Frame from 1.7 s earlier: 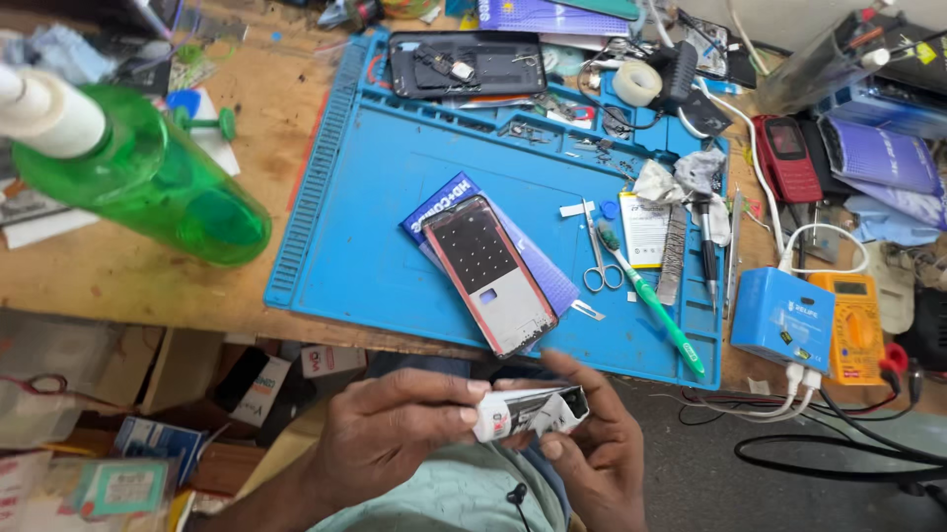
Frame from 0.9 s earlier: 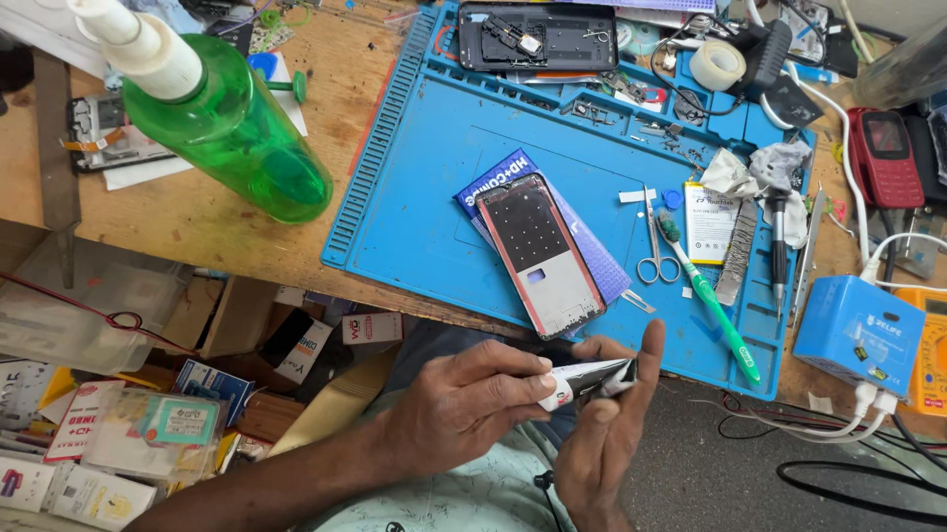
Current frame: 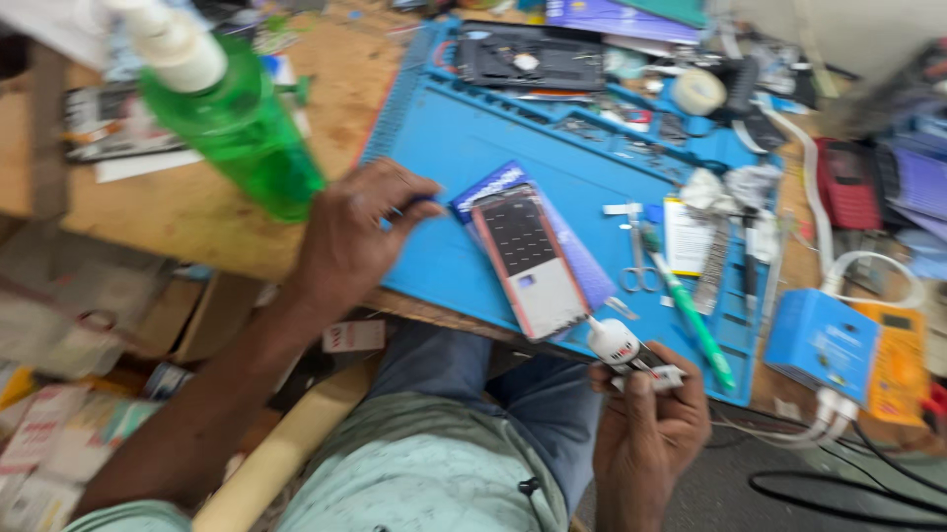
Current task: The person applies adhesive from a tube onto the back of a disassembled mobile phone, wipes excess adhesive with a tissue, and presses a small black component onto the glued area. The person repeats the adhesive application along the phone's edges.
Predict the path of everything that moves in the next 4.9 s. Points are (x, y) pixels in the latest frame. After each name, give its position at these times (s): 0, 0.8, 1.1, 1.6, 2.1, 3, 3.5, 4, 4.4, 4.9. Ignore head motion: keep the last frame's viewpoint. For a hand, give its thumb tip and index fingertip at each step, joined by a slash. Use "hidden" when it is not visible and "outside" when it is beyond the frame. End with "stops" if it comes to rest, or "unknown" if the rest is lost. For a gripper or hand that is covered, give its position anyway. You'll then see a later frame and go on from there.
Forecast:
black and white adhesive tube: (633, 356) (640, 306) (632, 278) (579, 239) (534, 215) (528, 219) stops
small blue tube cap: (419, 201) (390, 170) stops
left hand: (438, 213)/(428, 194) (475, 267)/(485, 179) (452, 260)/(469, 205) (450, 256)/(468, 212) stops
right hand: (640, 376)/(649, 351) (655, 323)/(658, 299) (640, 295)/(654, 271) (571, 255)/(590, 227) (526, 226)/(540, 202) (520, 227)/(533, 207) stops

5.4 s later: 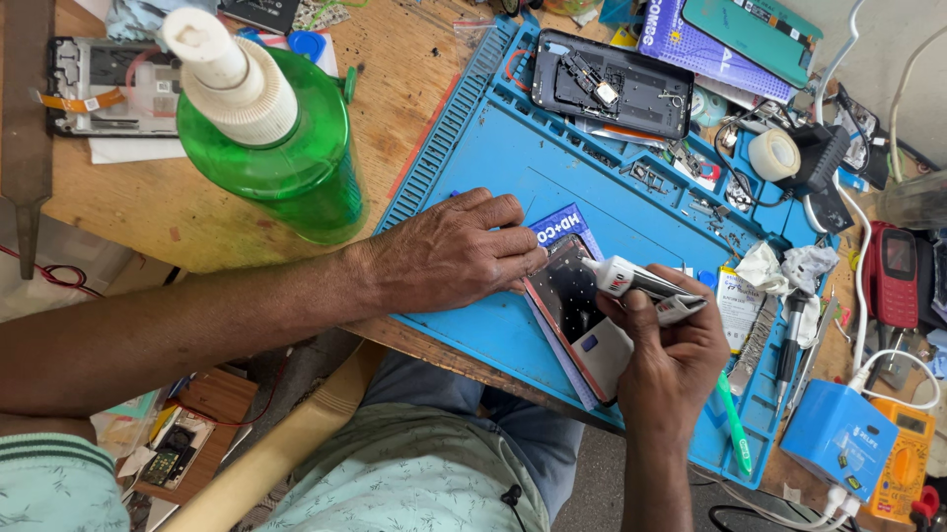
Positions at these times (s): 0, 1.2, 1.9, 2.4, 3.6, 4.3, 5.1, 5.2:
black and white adhesive tube: (645, 285) (676, 333) (675, 331) (676, 331) (667, 354) (606, 316) (669, 322) (668, 322)
phone frame with red edges: (583, 318) (583, 318) (583, 318) (583, 318) (611, 304) stops
left hand: (515, 301)/(539, 256) (520, 284)/(543, 252) (519, 288)/(543, 253) (514, 294)/(539, 249) (519, 326)/(561, 248) (502, 314)/(550, 277) (505, 306)/(552, 274) (505, 306)/(552, 274)
right hand: (635, 293)/(645, 276) (668, 341)/(684, 324) (665, 339)/(684, 320) (667, 339)/(684, 320) (656, 359)/(684, 341) (595, 325)/(619, 304) (659, 331)/(683, 313) (659, 332)/(682, 315)

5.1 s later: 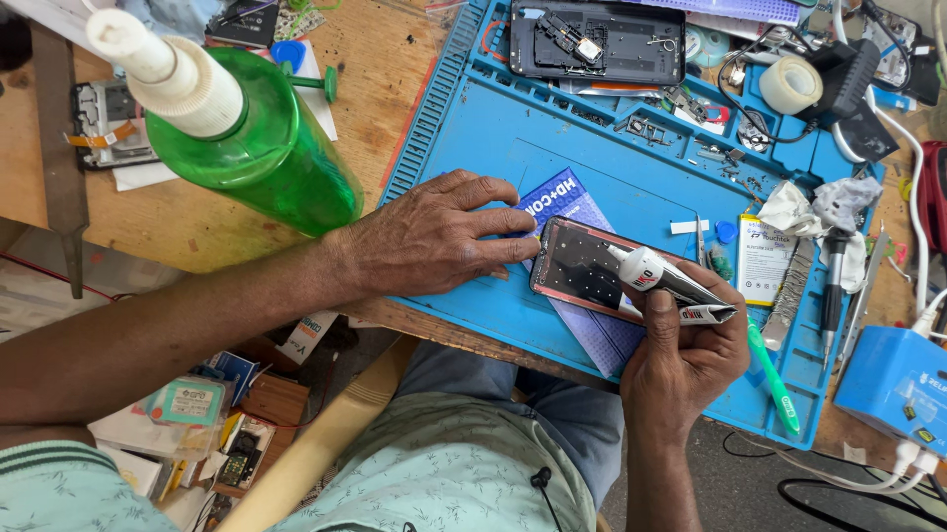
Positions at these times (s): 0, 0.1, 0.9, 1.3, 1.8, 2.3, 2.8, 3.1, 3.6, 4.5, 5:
black and white adhesive tube: (669, 282) (668, 283) (668, 284) (667, 284) (666, 283) (668, 284) (719, 304) (709, 320) (661, 339) (641, 353) (637, 353)
phone frame with red edges: (614, 273) (614, 273) (614, 273) (614, 273) (614, 273) (614, 273) (614, 273) (609, 265) (598, 229) (605, 234) (607, 236)
left hand: (496, 284)/(537, 245) (496, 284)/(537, 245) (499, 279)/(540, 249) (500, 276)/(537, 248) (502, 271)/(539, 248) (503, 269)/(535, 254) (504, 274)/(512, 229) (518, 293)/(523, 232) (543, 197)/(559, 163) (558, 190)/(571, 170) (559, 193)/(571, 171)
right hand: (659, 293)/(684, 271) (659, 293)/(683, 273) (657, 294)/(680, 274) (656, 295)/(678, 274) (654, 293)/(678, 274) (658, 294)/(680, 275) (704, 313)/(731, 301) (698, 334)/(731, 313) (655, 353)/(680, 325) (628, 367)/(651, 338) (624, 368)/(646, 339)

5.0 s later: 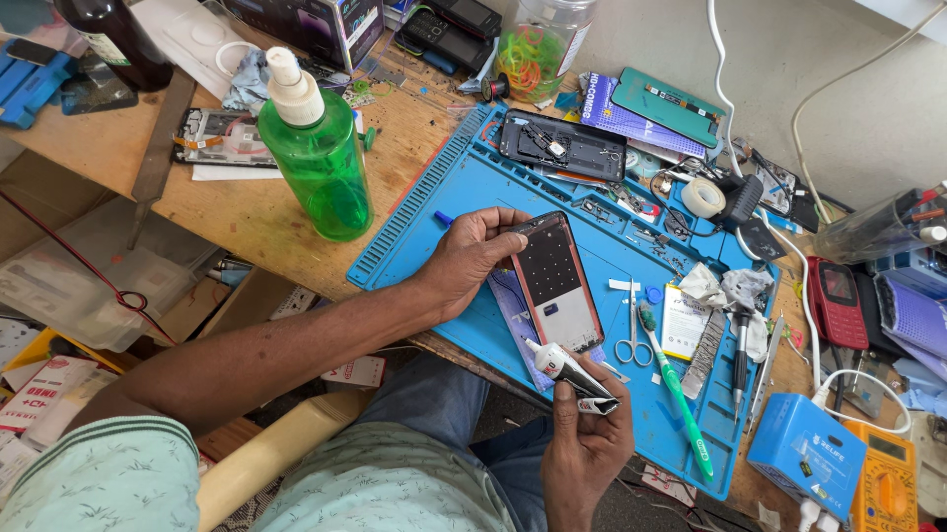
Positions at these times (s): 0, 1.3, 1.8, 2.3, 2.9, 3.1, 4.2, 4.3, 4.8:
black and white adhesive tube: (574, 375) (563, 265) stops
phone frame with red edges: (556, 284) (530, 316) stops
left hand: (522, 241)/(532, 229) (489, 336)/(502, 290) stops
right hand: (564, 387)/(582, 365) (554, 269)/(566, 254) (549, 278)/(562, 262) stops

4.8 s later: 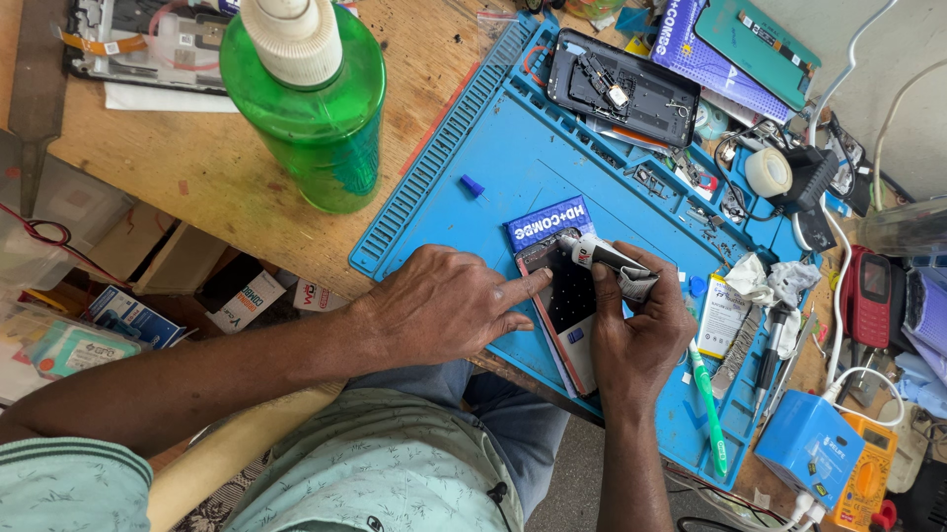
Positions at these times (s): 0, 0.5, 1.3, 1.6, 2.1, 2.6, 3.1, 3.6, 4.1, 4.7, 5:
black and white adhesive tube: (614, 260) (613, 260) (620, 256) (622, 255) (685, 286) (663, 368) (715, 399) (721, 365) (711, 358) (711, 319) (677, 309)
phone frame with red edges: (568, 310) (568, 310) (568, 310) (568, 310) (568, 310) (571, 307) (557, 292) (531, 301) (529, 305) stops
left hand: (524, 329)/(541, 276) (525, 330)/(541, 276) (522, 329)/(538, 276) (525, 330)/(539, 276) (525, 313)/(544, 251) (524, 294)/(515, 238) (563, 241)/(579, 217) (566, 244)/(571, 243) (567, 251)/(570, 246) stops
right hand: (599, 267)/(619, 251) (599, 267)/(619, 251) (606, 262)/(626, 247) (607, 261)/(626, 246) (677, 289)/(692, 276) (646, 371)/(663, 350) (701, 395)/(708, 363) (697, 364)/(707, 344) (686, 362)/(704, 339) (678, 332)/(710, 311) (632, 329)/(681, 313)

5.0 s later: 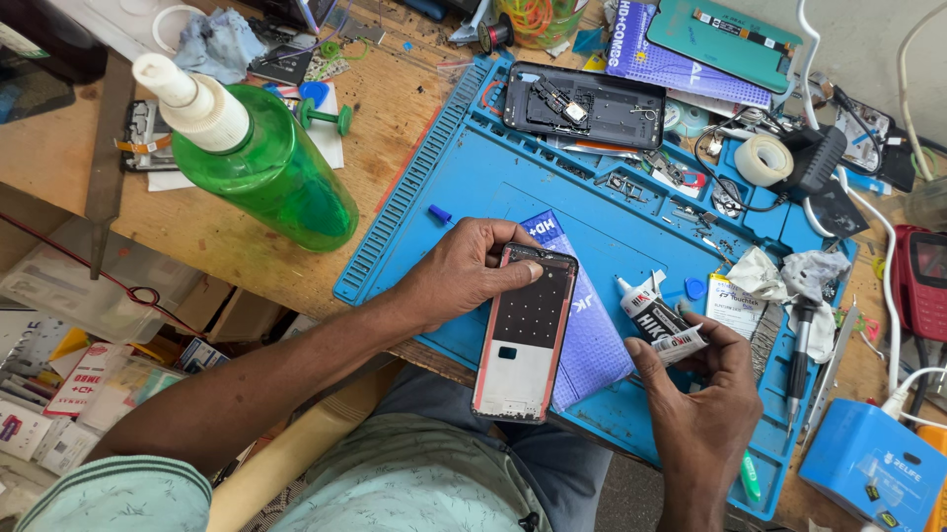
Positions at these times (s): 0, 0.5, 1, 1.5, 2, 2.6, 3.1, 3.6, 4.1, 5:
phone frame with red edges: (525, 332) (528, 335) (523, 347) (498, 365) (529, 361) (519, 362) stops
small metal blade: (647, 392) (647, 392) (647, 392) (647, 392) hidden hidden hidden hidden hidden (584, 309)
left hand: (538, 272)/(544, 266) (537, 276)/(544, 269) (540, 285)/(547, 278) (521, 305)/(528, 290) (546, 304)/(553, 293) (539, 308)/(546, 301) stops
right hand: (633, 346)/(690, 326) (648, 351)/(707, 333) (766, 414)/(770, 396) (769, 409)/(777, 394) (679, 423)/(661, 382) (676, 409)/(651, 369) (670, 412)/(655, 381) (668, 406)/(652, 368) (672, 405)/(653, 364) (590, 323)/(592, 303)

